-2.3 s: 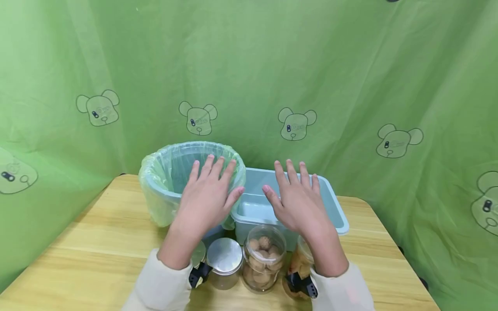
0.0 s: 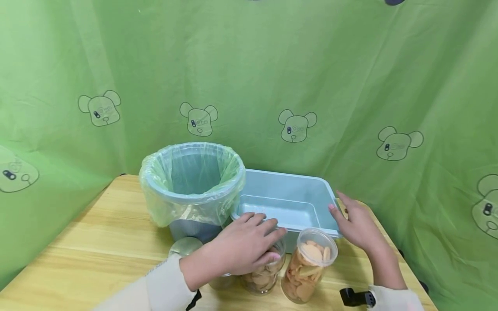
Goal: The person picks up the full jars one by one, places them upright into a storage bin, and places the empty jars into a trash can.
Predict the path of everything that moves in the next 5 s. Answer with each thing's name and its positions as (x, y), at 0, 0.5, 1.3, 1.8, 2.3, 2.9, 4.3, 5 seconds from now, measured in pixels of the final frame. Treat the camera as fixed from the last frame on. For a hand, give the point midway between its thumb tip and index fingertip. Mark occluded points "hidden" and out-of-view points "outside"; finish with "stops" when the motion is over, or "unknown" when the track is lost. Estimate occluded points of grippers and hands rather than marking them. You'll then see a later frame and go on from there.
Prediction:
clear jar of round brown snacks: (263, 268) (263, 268) (263, 268) (265, 265) (266, 266) (266, 266) (272, 253) (280, 224)
left hand: (295, 241) (296, 249) (293, 253) (293, 256) (294, 258) (295, 259) (303, 241) (309, 206)

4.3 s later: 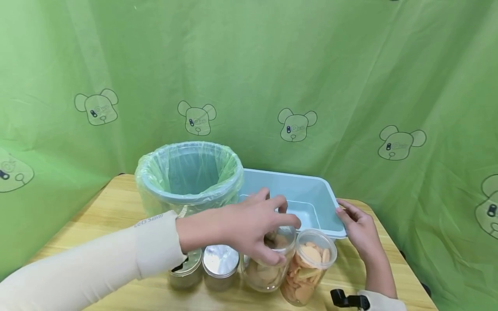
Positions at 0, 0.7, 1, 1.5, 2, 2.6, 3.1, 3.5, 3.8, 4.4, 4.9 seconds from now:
clear jar of round brown snacks: (268, 257) (275, 226) (279, 211) (288, 196) (284, 194) (279, 203) (276, 206) stops
left hand: (302, 243) (307, 207) (308, 193) (318, 181) (315, 183) (307, 194) (304, 201) (302, 205) (302, 206) (303, 203) (309, 211)

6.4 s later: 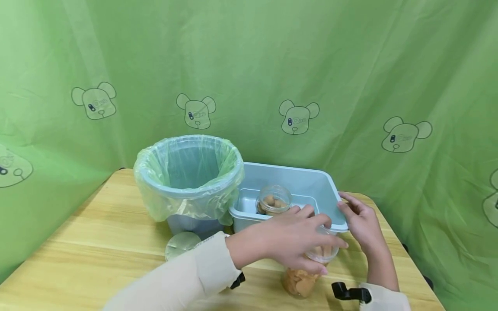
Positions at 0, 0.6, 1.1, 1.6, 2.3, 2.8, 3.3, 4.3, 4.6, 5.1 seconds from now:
tall clear jar of orange biscuits: (309, 263) (310, 263) (316, 255) (326, 223) (326, 181) (321, 183) (318, 195) (311, 204) stops
left hand: (347, 259) (347, 261) (353, 254) (365, 217) (366, 166) (358, 169) (350, 184) (339, 203) stops

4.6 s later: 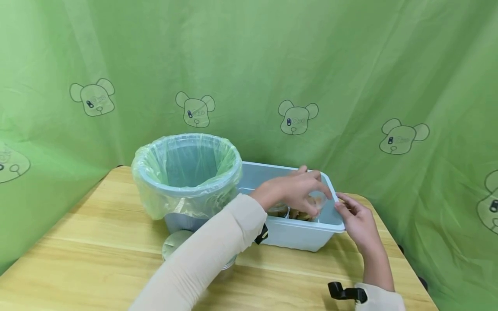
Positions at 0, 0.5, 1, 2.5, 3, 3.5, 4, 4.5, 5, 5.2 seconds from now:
left hand: (335, 205) (334, 204) (335, 204) (305, 166) (263, 158) (219, 147) (181, 148) (154, 149) (155, 157) (158, 157)

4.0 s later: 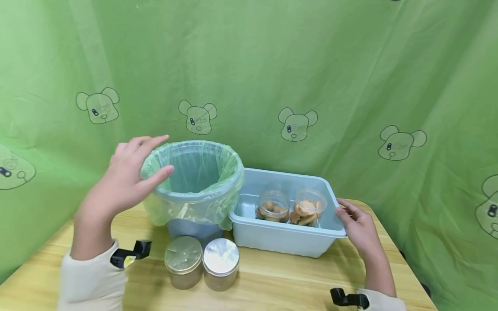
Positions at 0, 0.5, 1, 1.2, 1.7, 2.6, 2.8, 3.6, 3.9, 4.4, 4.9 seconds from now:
left hand: (185, 153) (158, 155) (159, 163) stops
right hand: (348, 201) (348, 201) (348, 201) (348, 201) (360, 197) (334, 172) (309, 182) (247, 233) (232, 250) (222, 268) (222, 265)

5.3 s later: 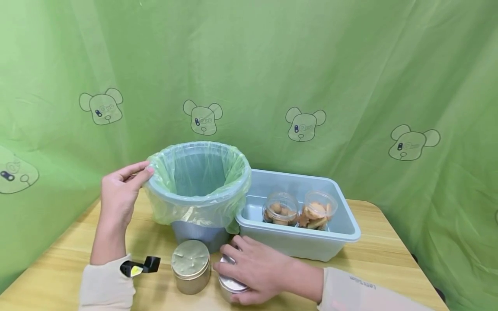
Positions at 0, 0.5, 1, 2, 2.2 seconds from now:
empty jar with silver lid: (235, 276) (241, 275) (245, 259) (228, 215) (222, 197)
right hand: (235, 279) (241, 276) (244, 258) (227, 208) (220, 192)

